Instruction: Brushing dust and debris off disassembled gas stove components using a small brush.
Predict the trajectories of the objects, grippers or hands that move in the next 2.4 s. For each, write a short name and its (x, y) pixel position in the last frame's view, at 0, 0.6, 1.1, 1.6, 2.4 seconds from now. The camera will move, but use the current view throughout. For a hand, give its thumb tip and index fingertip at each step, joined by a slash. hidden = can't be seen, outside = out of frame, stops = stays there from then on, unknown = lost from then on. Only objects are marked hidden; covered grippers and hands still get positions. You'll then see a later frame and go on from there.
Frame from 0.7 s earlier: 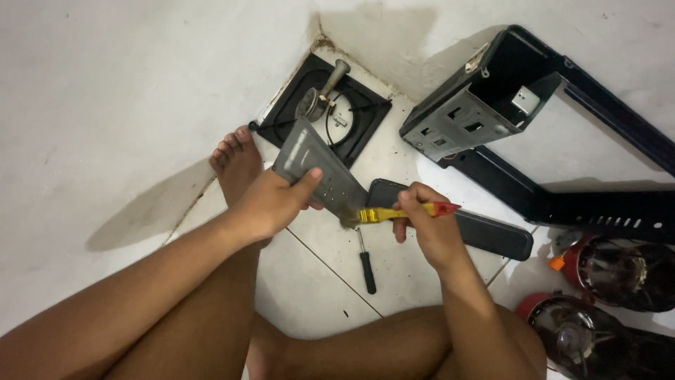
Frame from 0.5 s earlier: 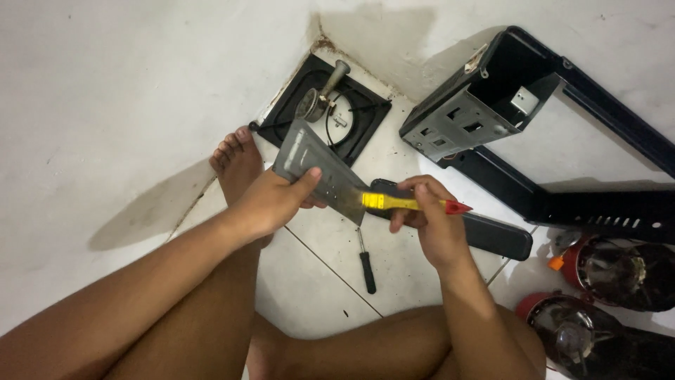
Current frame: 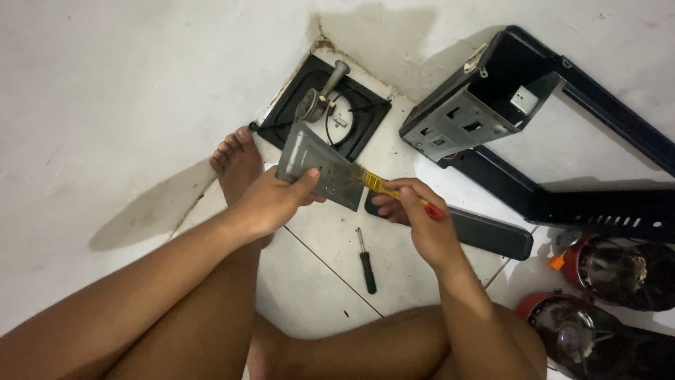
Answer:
yellow paintbrush with red tip: (397, 192) (398, 187) (401, 188) (402, 189) (436, 183)
left hand: (319, 163)/(322, 184) (326, 176)/(319, 193) stops
right hand: (406, 190)/(386, 187) (413, 186)/(391, 183) (414, 185)/(393, 184) (417, 186)/(392, 187) (429, 186)/(418, 172)

